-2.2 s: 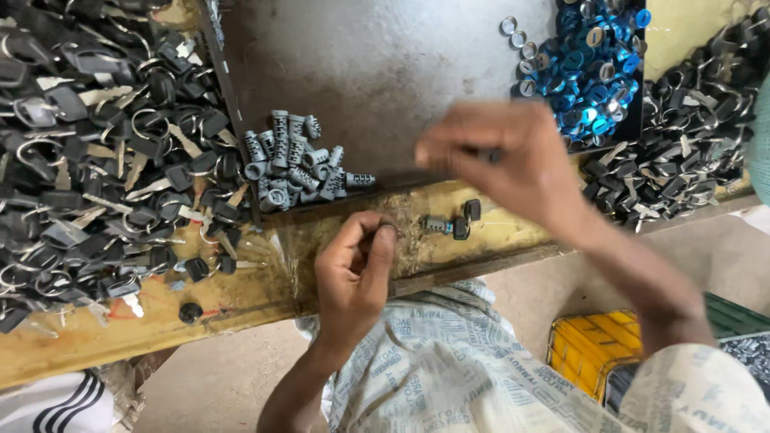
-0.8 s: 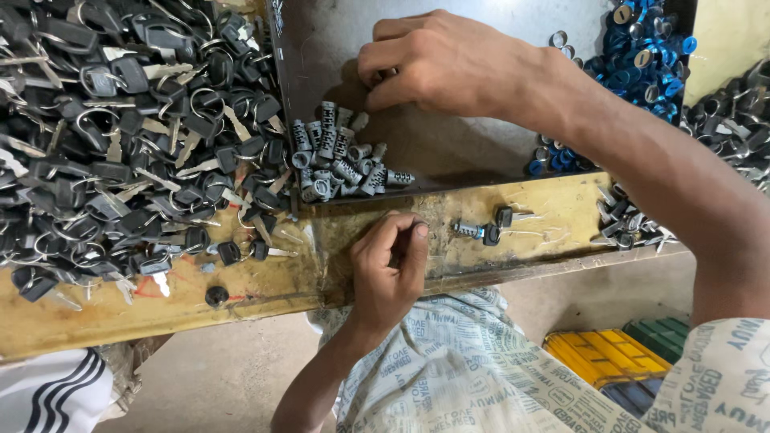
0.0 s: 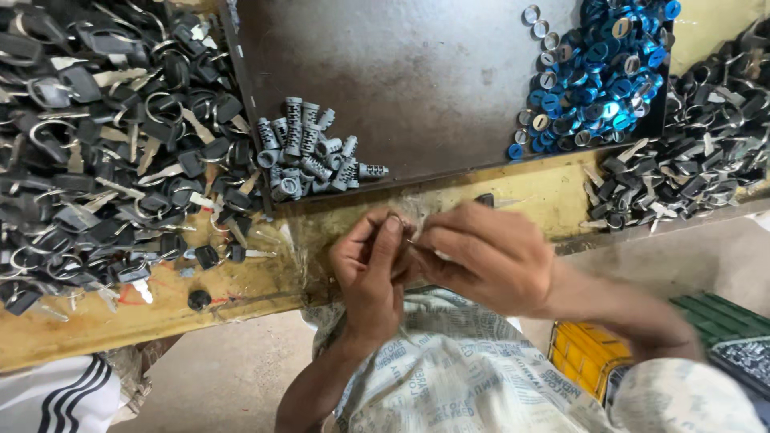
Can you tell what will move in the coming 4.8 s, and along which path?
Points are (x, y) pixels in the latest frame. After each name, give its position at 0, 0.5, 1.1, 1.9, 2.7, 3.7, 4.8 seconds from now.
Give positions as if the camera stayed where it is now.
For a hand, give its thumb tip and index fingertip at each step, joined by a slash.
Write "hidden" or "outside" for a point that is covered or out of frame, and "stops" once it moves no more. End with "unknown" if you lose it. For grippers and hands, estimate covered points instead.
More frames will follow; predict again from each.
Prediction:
grey slotted lock cylinder: (373, 171) (373, 171) (373, 171) (442, 227) (435, 226) (418, 231) (416, 257)
left hand: (392, 226)/(407, 227) (401, 234)/(412, 227) (390, 233)/(402, 233) (412, 226)/(423, 237) (415, 221)/(414, 227) (417, 231)/(411, 226) (406, 255)/(400, 245)
right hand: (417, 241)/(428, 226) (422, 234)/(433, 225) (407, 170)/(405, 160) (445, 239)/(447, 214) (433, 240)/(437, 215) (533, 11)/(528, 12) (425, 264)/(429, 243)

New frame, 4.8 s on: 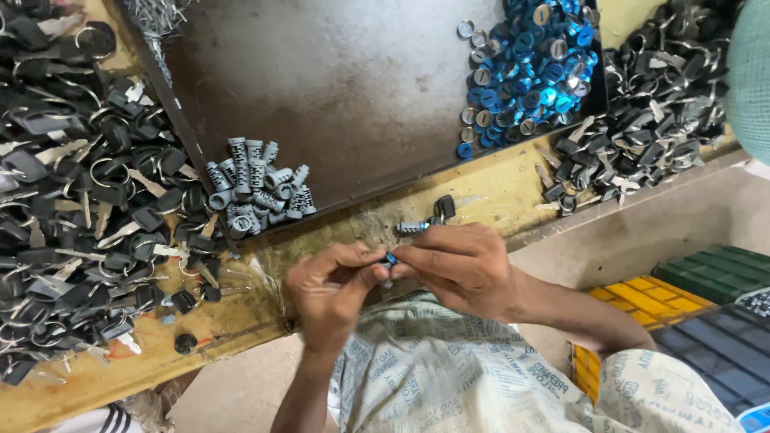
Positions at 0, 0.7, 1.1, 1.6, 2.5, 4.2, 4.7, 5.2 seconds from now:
black key pair with grey lock cylinder: (432, 220) (432, 220) (426, 235) (394, 204) (355, 220) hidden hidden hidden
grey slotted lock cylinder: (387, 267) (391, 252) (368, 241) (359, 251) (360, 245) hidden hidden hidden
blue metal lock cap: (392, 257) (391, 247) (373, 237) (364, 246) (364, 239) hidden hidden hidden
left hand: (384, 265)/(376, 256) (395, 246)/(405, 235) (373, 239)/(377, 230) (361, 251)/(372, 234) (355, 242)/(367, 229) (356, 223)/(384, 249) (358, 224)/(388, 244) (373, 223)/(387, 218)
right hand: (400, 272)/(398, 251) (410, 255)/(404, 242) (444, 242)/(432, 215) (417, 217)/(427, 199) (384, 246)/(376, 230) unknown

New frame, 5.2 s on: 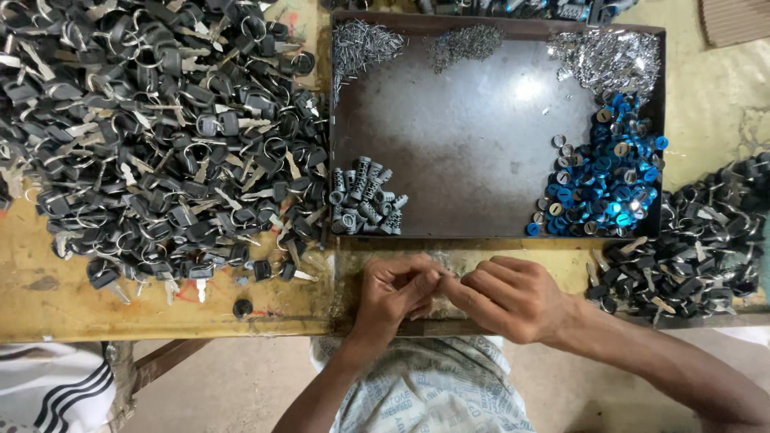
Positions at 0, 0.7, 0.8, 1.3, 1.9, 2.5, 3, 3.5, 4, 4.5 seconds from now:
left hand: (434, 273)/(445, 273) (438, 264)/(439, 270) (439, 263)/(439, 270) (441, 258)/(442, 269) (440, 258)/(443, 266) (437, 274)/(441, 278) (435, 272)/(439, 278) (433, 269)/(437, 275) (442, 274)/(442, 280) (435, 273)/(442, 276)
right hand: (455, 302)/(451, 276) (470, 100)/(465, 83) (473, 109)/(470, 103) (482, 113)/(482, 101) (478, 140)/(478, 129) (506, 151)/(501, 141) (491, 146)/(484, 137) (498, 162)/(489, 153) (486, 157)/(478, 144) (480, 251)/(478, 246)

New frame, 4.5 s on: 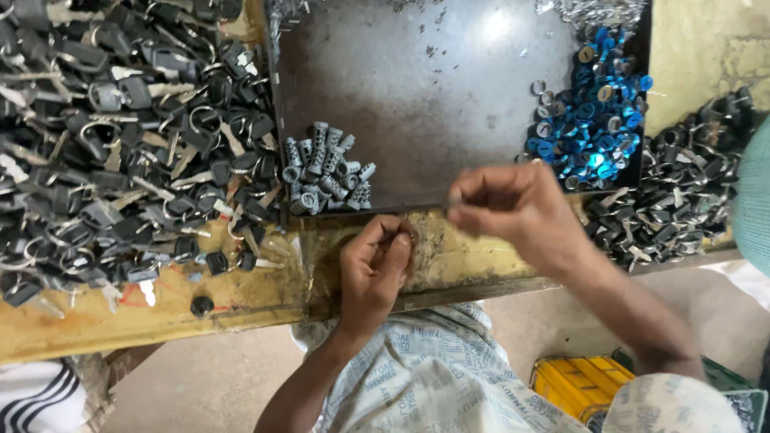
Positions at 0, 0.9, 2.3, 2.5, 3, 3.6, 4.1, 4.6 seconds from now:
left hand: (407, 239)/(415, 241) (417, 242)/(418, 243) (409, 243)/(412, 245) (411, 243)/(413, 246) (395, 238)/(399, 241) (399, 243)/(411, 243) (420, 258)/(430, 253) (422, 261)/(433, 258)
right hand: (454, 212)/(451, 207) (436, 236)/(430, 234) unknown

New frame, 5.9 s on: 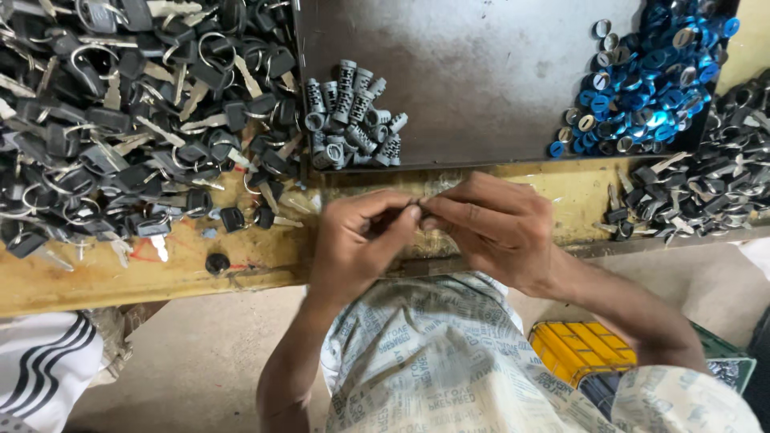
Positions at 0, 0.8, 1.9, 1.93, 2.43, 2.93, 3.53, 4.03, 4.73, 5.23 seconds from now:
grey slotted lock cylinder: hidden (469, 128) (469, 218) (469, 218) (445, 214) (433, 223) (435, 220) (466, 242) stops
left hand: (414, 215)/(424, 209) (398, 205)/(410, 211) (452, 216)/(443, 217) (452, 216)/(444, 217) (441, 218)/(433, 208) (424, 218)/(424, 214) (428, 212)/(425, 209) (448, 246)/(452, 235) (470, 278)/(472, 259) (462, 243)/(455, 228)
right hand: (433, 218)/(427, 202) (486, 138)/(467, 119) (460, 236)/(463, 203) (459, 235)/(462, 203) (432, 245)/(454, 201) (578, 45)/(573, 46) (521, 78)/(533, 77) (472, 249)/(483, 238) (457, 279)/(487, 265) (612, 243)/(619, 223)

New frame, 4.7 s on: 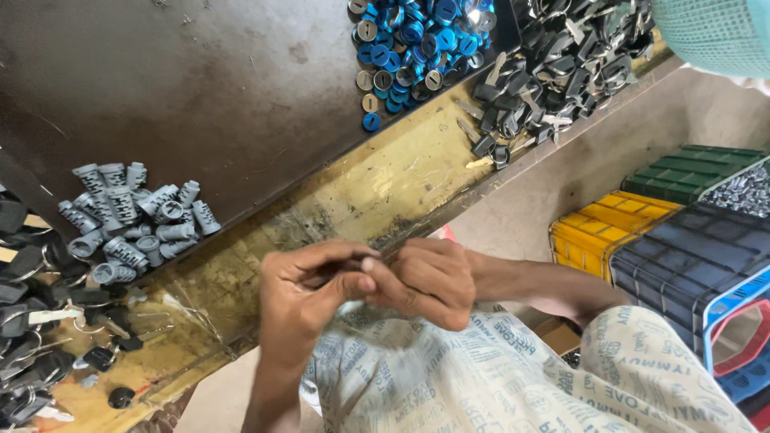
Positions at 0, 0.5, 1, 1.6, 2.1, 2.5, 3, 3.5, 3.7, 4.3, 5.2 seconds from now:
grey slotted lock cylinder: (339, 243) (339, 241) (319, 243) (308, 253) (319, 229) (326, 217) (305, 214) (305, 214) (305, 214) hidden hidden
blue metal lock cap: (345, 238) (346, 237) (327, 240) (313, 246) (328, 225) (339, 212) (314, 209) (314, 209) (314, 209) hidden hidden
pair of black keys on a ring: hidden (515, 102) (409, 168) (313, 260) (330, 211) (341, 203) (300, 199) stops
left hand: (374, 271)/(373, 249) (353, 240)/(344, 226) (334, 240)/(341, 226) (318, 249)/(329, 229) (342, 226)/(338, 214) (361, 223)/(330, 202) (316, 254)/(332, 245) (307, 230)/(314, 231) (301, 229)/(312, 230) (308, 217)/(325, 214) (318, 214)/(317, 214)
right hand: (363, 278)/(373, 257) (513, 153)/(502, 135) (412, 181)/(414, 160) (356, 237)/(327, 227) (365, 177)/(390, 190) unknown

